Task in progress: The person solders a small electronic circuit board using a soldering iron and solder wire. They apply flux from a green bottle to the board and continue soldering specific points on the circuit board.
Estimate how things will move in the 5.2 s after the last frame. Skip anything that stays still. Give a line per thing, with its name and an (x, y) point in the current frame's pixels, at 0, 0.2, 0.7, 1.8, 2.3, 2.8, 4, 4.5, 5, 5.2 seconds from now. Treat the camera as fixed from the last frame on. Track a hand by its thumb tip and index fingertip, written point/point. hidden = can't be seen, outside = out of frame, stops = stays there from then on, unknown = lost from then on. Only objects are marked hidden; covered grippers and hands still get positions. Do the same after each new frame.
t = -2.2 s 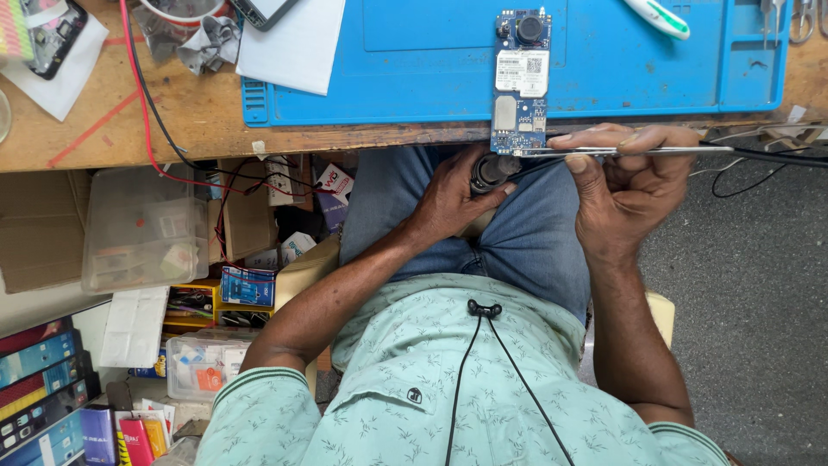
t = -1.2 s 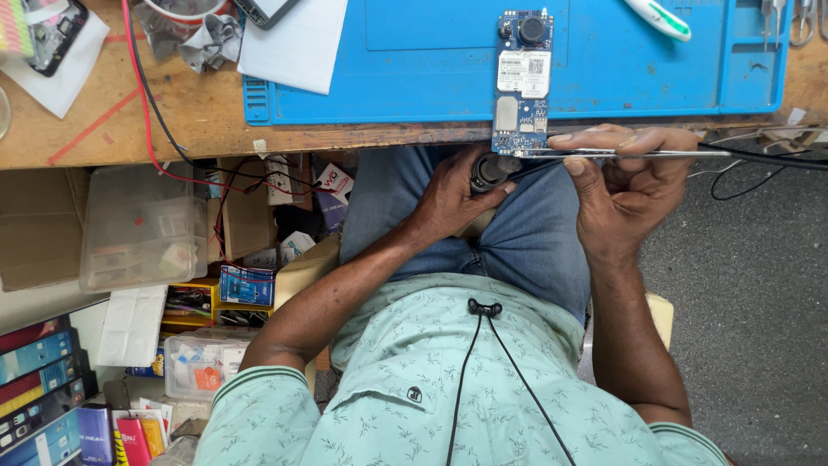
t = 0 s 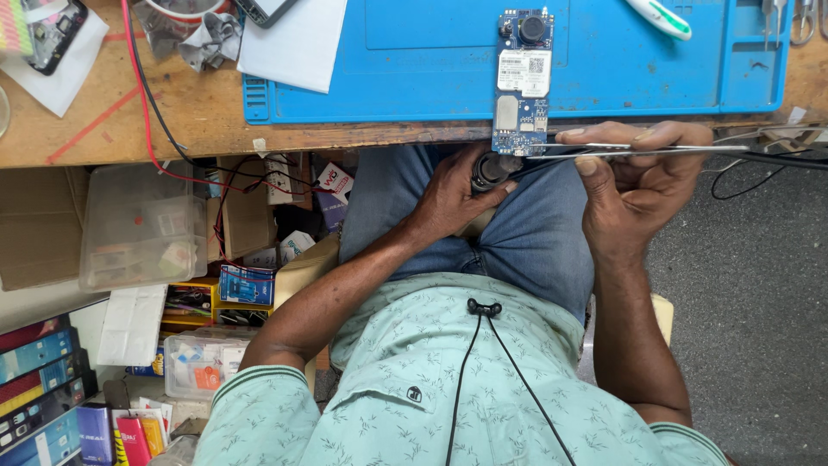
right hand: (584, 154)/(642, 138) (585, 154)/(644, 139) (585, 153)/(643, 138) (576, 154)/(628, 145) (578, 153)/(630, 146) (576, 155)/(628, 147) (583, 158)/(643, 146) (580, 157)/(636, 146) stops

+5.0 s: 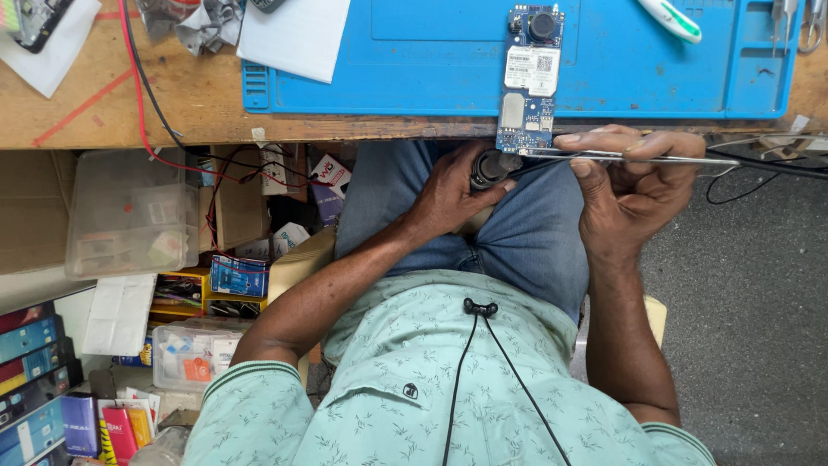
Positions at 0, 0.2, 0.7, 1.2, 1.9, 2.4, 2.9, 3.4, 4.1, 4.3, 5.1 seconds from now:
right hand: (580, 155)/(635, 150) (577, 154)/(634, 150) (584, 156)/(642, 149) (591, 154)/(648, 145) (580, 155)/(636, 149) (576, 153)/(630, 149) (580, 150)/(630, 145) (582, 150)/(633, 144) (580, 149)/(630, 144) (581, 151)/(632, 144) (591, 154)/(651, 140)

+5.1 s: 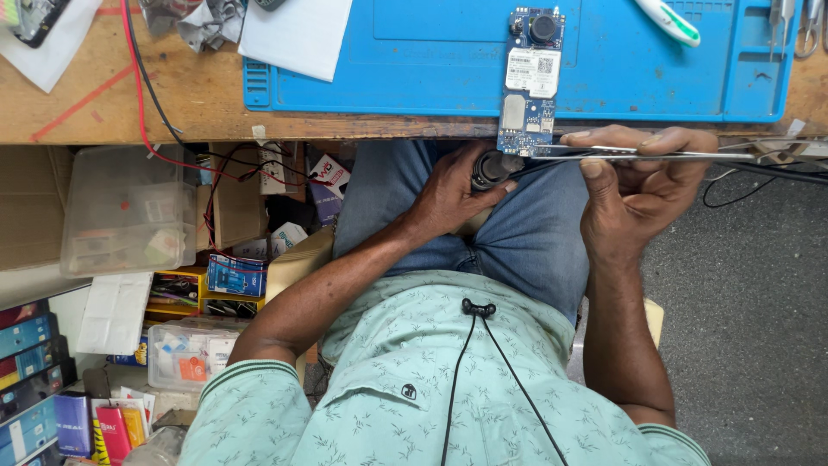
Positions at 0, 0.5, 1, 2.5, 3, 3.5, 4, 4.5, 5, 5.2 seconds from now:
metal tweezers: (643, 155) (636, 155) (634, 152) (627, 153) (628, 156) (628, 156) (628, 153) stops
right hand: (591, 156)/(651, 143) (586, 157)/(644, 143) (584, 155)/(641, 143) (578, 153)/(632, 146) (580, 155)/(636, 145) (579, 154)/(635, 146) stops

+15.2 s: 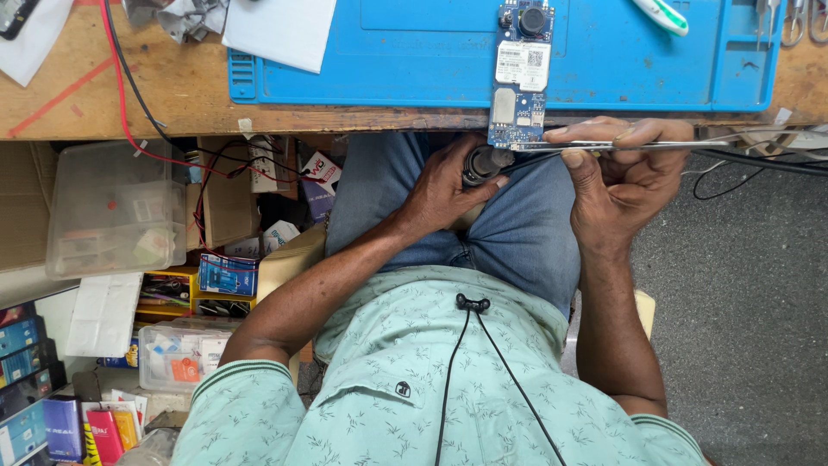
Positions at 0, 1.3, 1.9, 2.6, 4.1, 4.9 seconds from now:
metal tweezers: (620, 145) (652, 21) (652, 21) hidden hidden hidden
black hot-air soldering gun: (484, 164) (501, 157) (506, 153) stops
flux syringe with green plunger: hidden outside (560, 25) (540, 39) (556, 42) (560, 42)
left hand: (505, 185)/(497, 150) (520, 176)/(513, 139) stops
right hand: (572, 140)/(623, 135) (691, 16)/outside (572, 74)/outside (540, 72)/outside (557, 77)/outside (563, 74)/outside

